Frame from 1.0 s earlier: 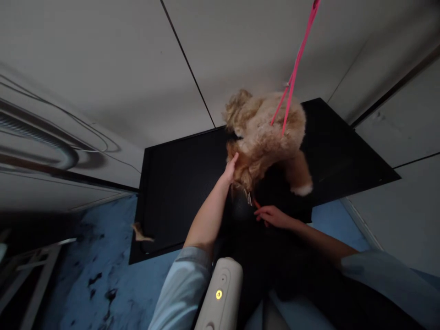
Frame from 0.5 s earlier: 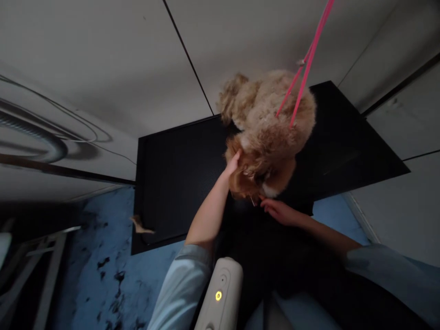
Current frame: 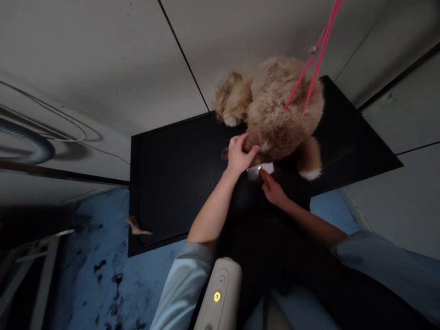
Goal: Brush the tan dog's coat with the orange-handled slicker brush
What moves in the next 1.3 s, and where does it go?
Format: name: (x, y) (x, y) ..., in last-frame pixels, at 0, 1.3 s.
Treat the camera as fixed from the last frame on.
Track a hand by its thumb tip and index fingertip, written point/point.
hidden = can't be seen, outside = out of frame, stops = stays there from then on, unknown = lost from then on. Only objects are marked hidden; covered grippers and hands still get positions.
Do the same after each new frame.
orange-handled slicker brush: (261, 171) (253, 187)
fluffy tan dog: (278, 110) (272, 121)
left hand: (260, 150)/(250, 140) (239, 149)/(240, 142)
right hand: (265, 189)/(263, 174) (257, 196)/(252, 185)

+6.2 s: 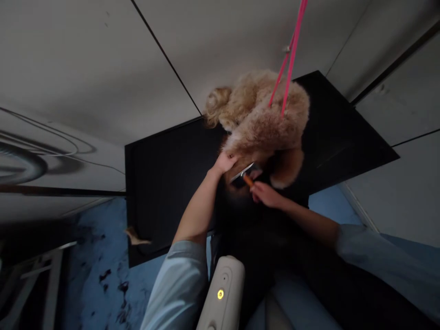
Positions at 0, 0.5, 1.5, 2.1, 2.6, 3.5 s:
orange-handled slicker brush: (247, 178) (255, 171) (275, 208) (291, 205) (307, 166) (315, 162)
left hand: (240, 156)/(240, 151) (235, 155)/(236, 160) (272, 164)/(269, 160) (271, 164)/(275, 162) (271, 163)/(274, 162) (263, 155)/(267, 153)
right hand: (248, 194)/(251, 200) (254, 184)/(255, 192) (281, 220)/(282, 229) (290, 211)/(292, 220) (309, 176)/(309, 180) (309, 161)/(314, 168)

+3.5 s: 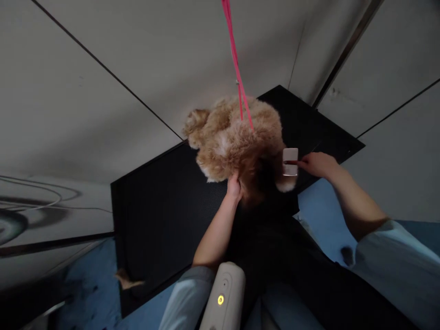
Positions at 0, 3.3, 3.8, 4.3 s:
orange-handled slicker brush: (291, 162) (257, 215) (251, 193) (256, 172)
left hand: (241, 166)/(246, 162) (252, 165)/(256, 165) (250, 166)/(253, 166) (247, 164)/(252, 163)
right hand: (285, 162)/(292, 167) (258, 214)/(263, 221) (258, 202)/(261, 209) (258, 190)/(260, 197)

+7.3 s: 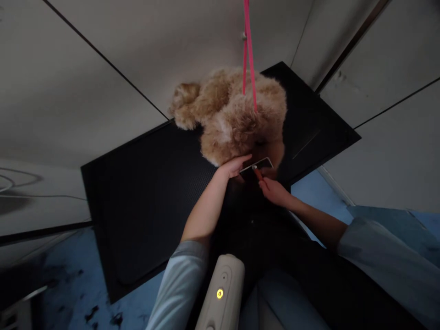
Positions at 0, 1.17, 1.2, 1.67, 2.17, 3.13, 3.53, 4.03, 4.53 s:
orange-handled slicker brush: (256, 169) (254, 165) (260, 158) (267, 155) (265, 182) (256, 197) (253, 198) (254, 209) (259, 171)
left hand: (250, 156)/(255, 156) (252, 151)/(255, 152) (254, 151)/(257, 153) (249, 145)/(251, 145) (255, 155)/(254, 155) unknown
right hand: (258, 186)/(258, 194) (262, 184)/(262, 191) (263, 179)/(261, 185) (275, 167)/(274, 171) (267, 188)/(268, 190) (267, 219)/(258, 217) (253, 211)/(253, 210) (254, 218)/(251, 217) (256, 199)/(251, 196)

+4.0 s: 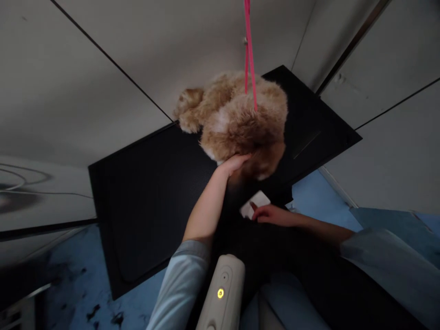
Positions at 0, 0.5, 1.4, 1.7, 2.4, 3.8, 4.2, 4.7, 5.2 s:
orange-handled slicker brush: (255, 206) (261, 170) (256, 167) (250, 159) (250, 191) (262, 177) (246, 150) (274, 172) (262, 160)
right hand: (255, 215)/(252, 215) (258, 197)/(253, 194) (256, 192)/(248, 189) (252, 188)/(245, 186) (254, 205)/(248, 208) (269, 184)/(258, 171) (259, 162)/(247, 149) (279, 176)/(267, 171) (271, 165)/(260, 158)

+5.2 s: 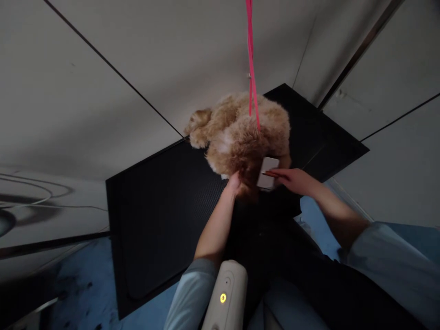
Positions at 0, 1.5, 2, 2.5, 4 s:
orange-handled slicker brush: (269, 173) (263, 197) (263, 220) (263, 189) (249, 173)
fluffy tan dog: (246, 136) (248, 134) (249, 132) (250, 130) (251, 127)
left hand: (245, 167)/(256, 167) (259, 172)/(259, 173) unknown
right hand: (278, 178)/(267, 171) (264, 212)/(255, 198) (266, 229)/(254, 216) (272, 210)/(260, 192) (267, 178)/(257, 171)

